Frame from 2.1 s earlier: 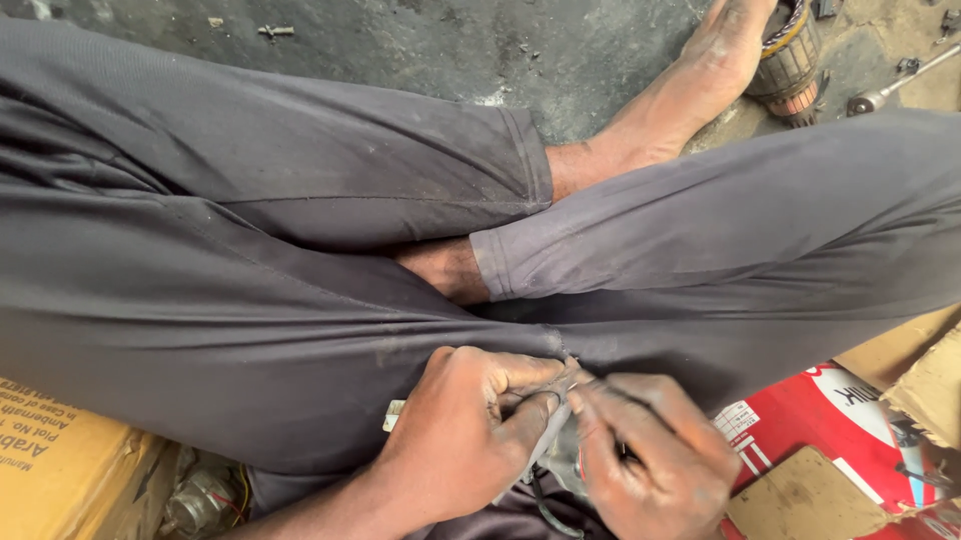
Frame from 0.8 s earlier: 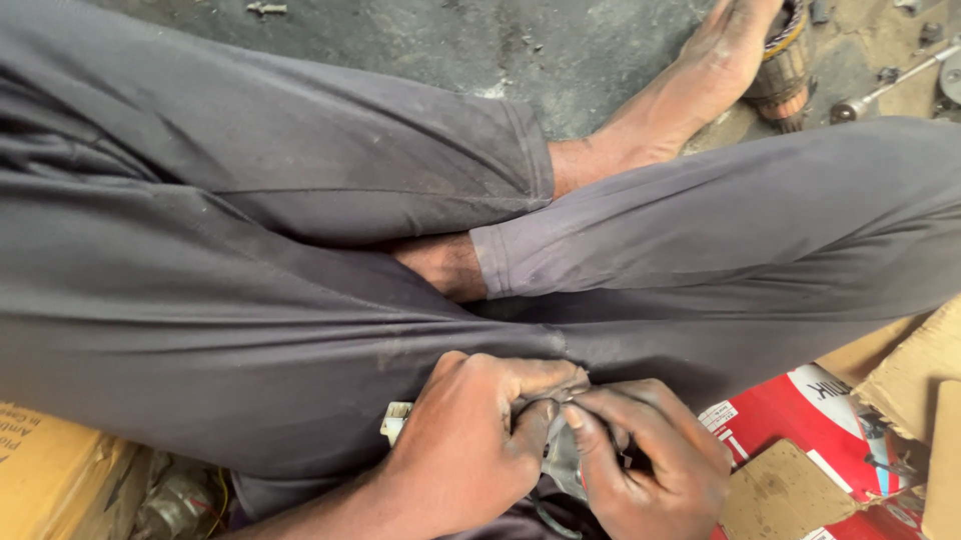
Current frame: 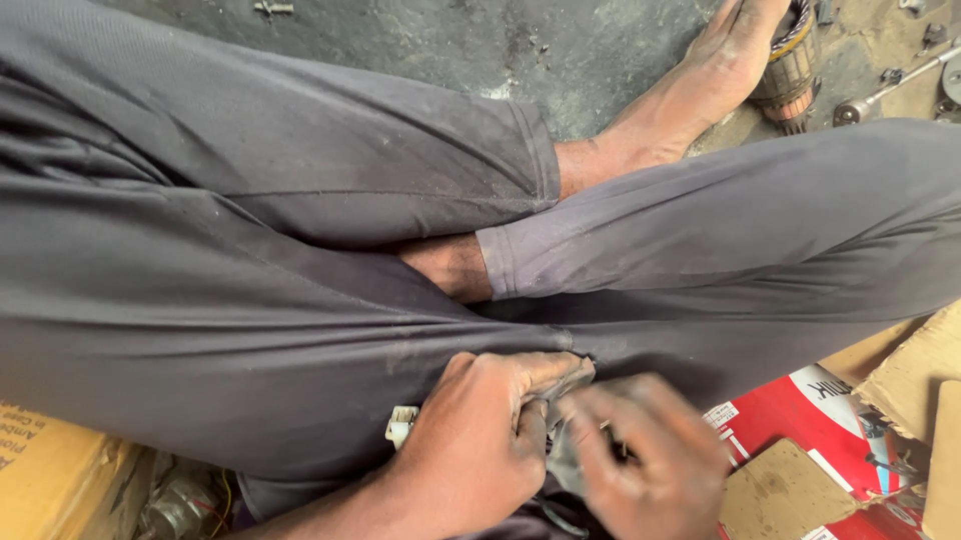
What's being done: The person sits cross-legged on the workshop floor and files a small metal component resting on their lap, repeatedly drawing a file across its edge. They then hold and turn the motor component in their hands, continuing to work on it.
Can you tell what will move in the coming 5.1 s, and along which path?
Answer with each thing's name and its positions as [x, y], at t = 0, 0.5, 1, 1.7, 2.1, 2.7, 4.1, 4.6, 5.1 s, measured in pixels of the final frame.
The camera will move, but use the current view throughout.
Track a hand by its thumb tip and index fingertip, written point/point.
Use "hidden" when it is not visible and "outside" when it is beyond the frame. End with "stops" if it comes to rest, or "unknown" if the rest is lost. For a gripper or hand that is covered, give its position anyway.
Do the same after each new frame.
grey tapered abrasive file: [554, 407] [553, 400] [549, 403] [553, 396] [552, 398] [554, 401] [575, 376] outside outside
metal motor end housing with red seal and wired connector: [568, 457] [571, 452] [566, 454] [571, 449] [571, 449] [578, 449] [601, 448] [577, 433] [574, 438]
left hand: [529, 411]/[575, 367] [529, 409]/[577, 361] [529, 413]/[579, 359] [531, 413]/[576, 352] [535, 420]/[576, 356] [529, 416]/[577, 355] [530, 394]/[610, 320] outside outside
right hand: [578, 398]/[582, 382] [590, 395]/[588, 379] [576, 397]/[579, 386] [579, 390]/[587, 384] [578, 389]/[586, 383] [585, 398]/[583, 381] [657, 441]/[661, 425] [617, 411]/[626, 399] [615, 436]/[626, 422]

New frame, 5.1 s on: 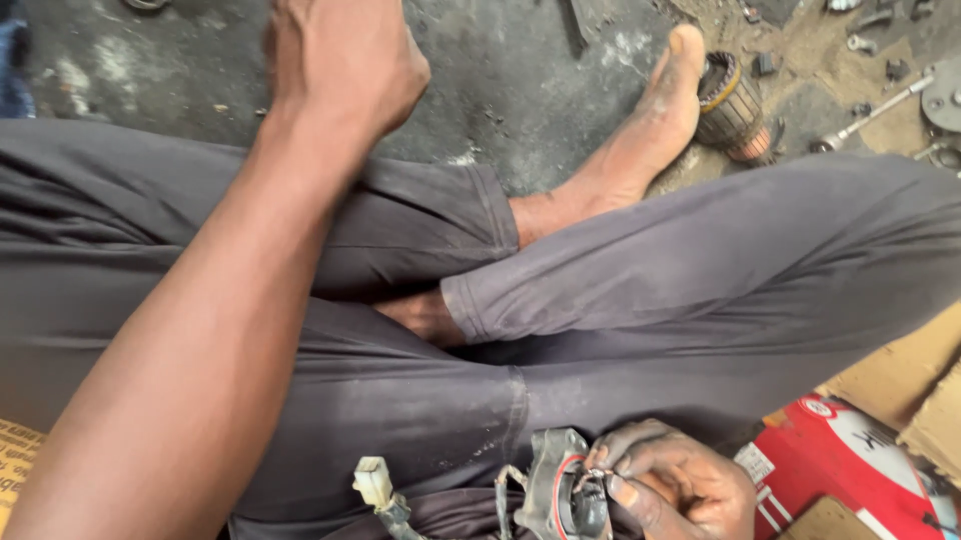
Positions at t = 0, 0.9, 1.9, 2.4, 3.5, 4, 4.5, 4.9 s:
grey tapered abrasive file: [398, 34] [350, 87] stops
metal motor end housing with red seal and wired connector: [569, 489] [582, 509] [566, 499] [565, 499] [566, 501] [559, 501] [521, 513] [522, 509]
left hand: [403, 26]/[389, 3] [564, 488]/[610, 441] outside/[577, 486] [568, 530]/[566, 501] outside/[562, 483] outside/[564, 485] outside/[531, 509] [476, 533]/[521, 518]
right hand: [614, 487]/[622, 471] [623, 528]/[604, 484] [619, 487]/[617, 487] [602, 507]/[604, 483] [608, 516]/[595, 499] [596, 526]/[598, 468] outside/[571, 475] outside/[568, 469]

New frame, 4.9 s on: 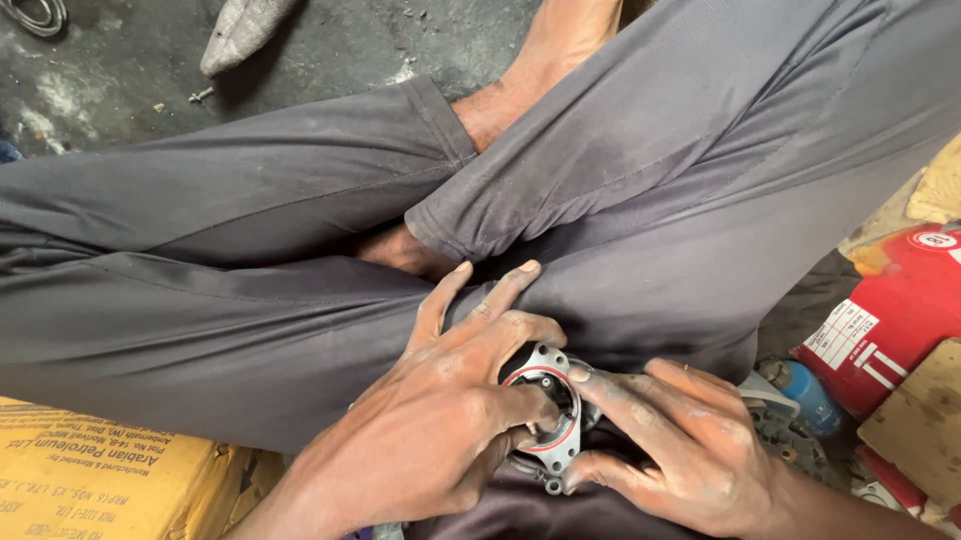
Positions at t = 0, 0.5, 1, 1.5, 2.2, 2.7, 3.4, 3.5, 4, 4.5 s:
left hand: [499, 440]/[539, 421] [539, 448]/[528, 432] [549, 421]/[557, 397] [557, 417]/[557, 381] [557, 442]/[559, 411] [543, 447]/[548, 420] [542, 439]/[540, 410] [545, 444]/[540, 412] [537, 442]/[545, 422] [532, 448]/[542, 419]
right hand: [571, 477]/[583, 368] [569, 454]/[594, 401] [577, 412]/[598, 379] [577, 413]/[599, 386] [587, 393]/[605, 355] [606, 386]/[621, 363] [594, 434]/[608, 393] stops

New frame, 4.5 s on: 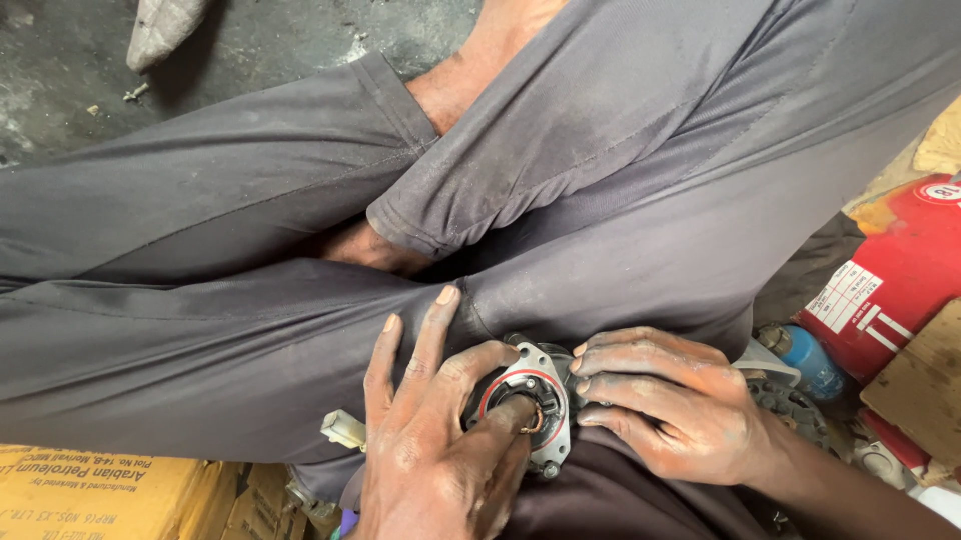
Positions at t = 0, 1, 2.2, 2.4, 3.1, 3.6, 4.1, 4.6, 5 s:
metal motor end housing with red seal and wired connector: [527, 408] [554, 386] [536, 408] [536, 405] [582, 372] [578, 377] [579, 391] [599, 385] [603, 383]
left hand: [522, 442]/[530, 413] [543, 407]/[530, 393] [504, 431]/[504, 380] [484, 441]/[485, 388] [561, 456]/[534, 402] [583, 429]/[527, 338] [593, 470]/[520, 321] [611, 465]/[529, 303] [616, 458]/[535, 300]
right hand: [584, 416]/[593, 386] [598, 381]/[608, 349] [638, 443]/[574, 421] [628, 438]/[561, 426] [633, 343]/[617, 345] [634, 351]/[601, 345] [648, 369]/[602, 356] [692, 367]/[616, 346] [699, 351]/[624, 342]

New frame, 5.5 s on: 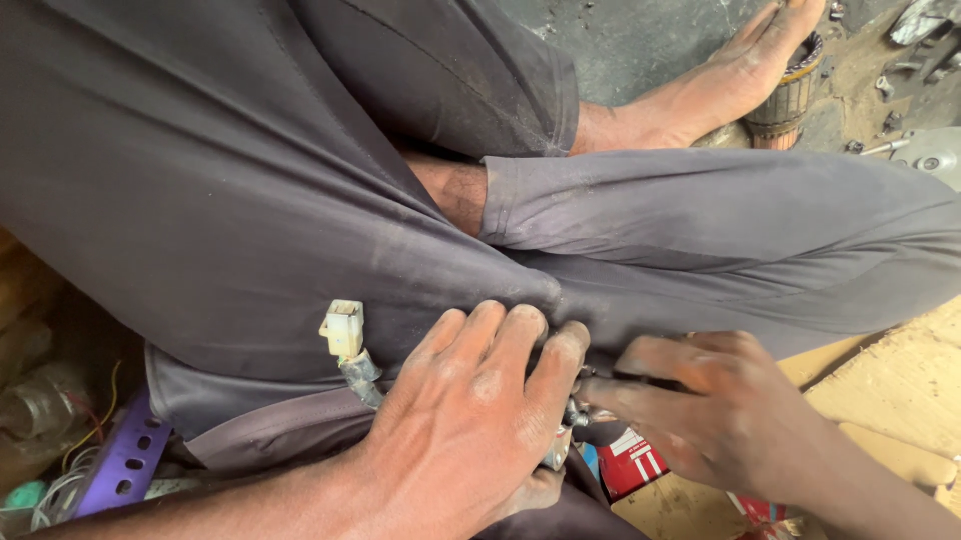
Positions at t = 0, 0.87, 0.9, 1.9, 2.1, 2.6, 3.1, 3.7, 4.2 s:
metal motor end housing with red seal and wired connector: [565, 420] [574, 422] [575, 422] [574, 430] [582, 427] [590, 423] [591, 430] [584, 425] [578, 419]
left hand: [541, 490]/[575, 329] [545, 483]/[579, 333] [546, 482]/[580, 334] [553, 475]/[584, 338] [553, 475]/[582, 333] [552, 452]/[578, 340] [564, 399]/[592, 314] [559, 403]/[593, 283] [552, 450]/[578, 289]
right hand: [622, 422]/[590, 394] [608, 417]/[597, 394] [606, 418]/[597, 395] [637, 468]/[604, 424] [656, 450]/[612, 410] [611, 410]/[630, 362] [609, 415]/[616, 337] [576, 363]/[599, 298] [596, 396]/[600, 313]

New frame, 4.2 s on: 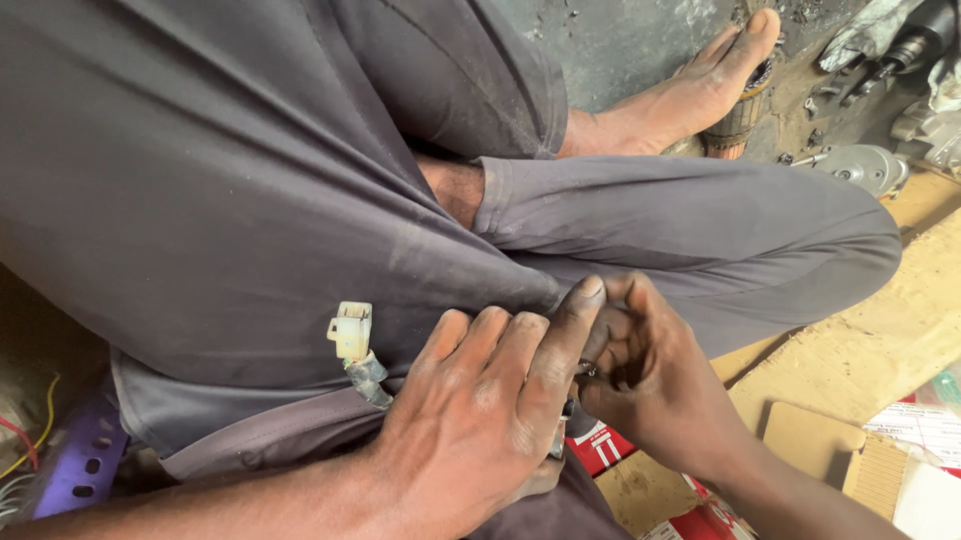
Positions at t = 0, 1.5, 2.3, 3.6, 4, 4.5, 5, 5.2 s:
metal motor end housing with red seal and wired connector: [566, 409] [565, 413] [548, 403] [550, 409] [547, 407] [548, 393] [548, 404] [548, 407]
left hand: [542, 441]/[577, 286] [544, 396]/[578, 287] [523, 431]/[556, 280] [531, 464]/[566, 283] [529, 428]/[572, 290] [538, 432]/[592, 338] [534, 417]/[598, 317] [531, 431]/[596, 318]
right hand: [576, 387]/[579, 308] [575, 391]/[602, 395] [559, 387]/[584, 380] [607, 419]/[562, 391] [595, 407]/[558, 387] [597, 415]/[577, 403] [598, 408]/[568, 397] [605, 414]/[573, 392]

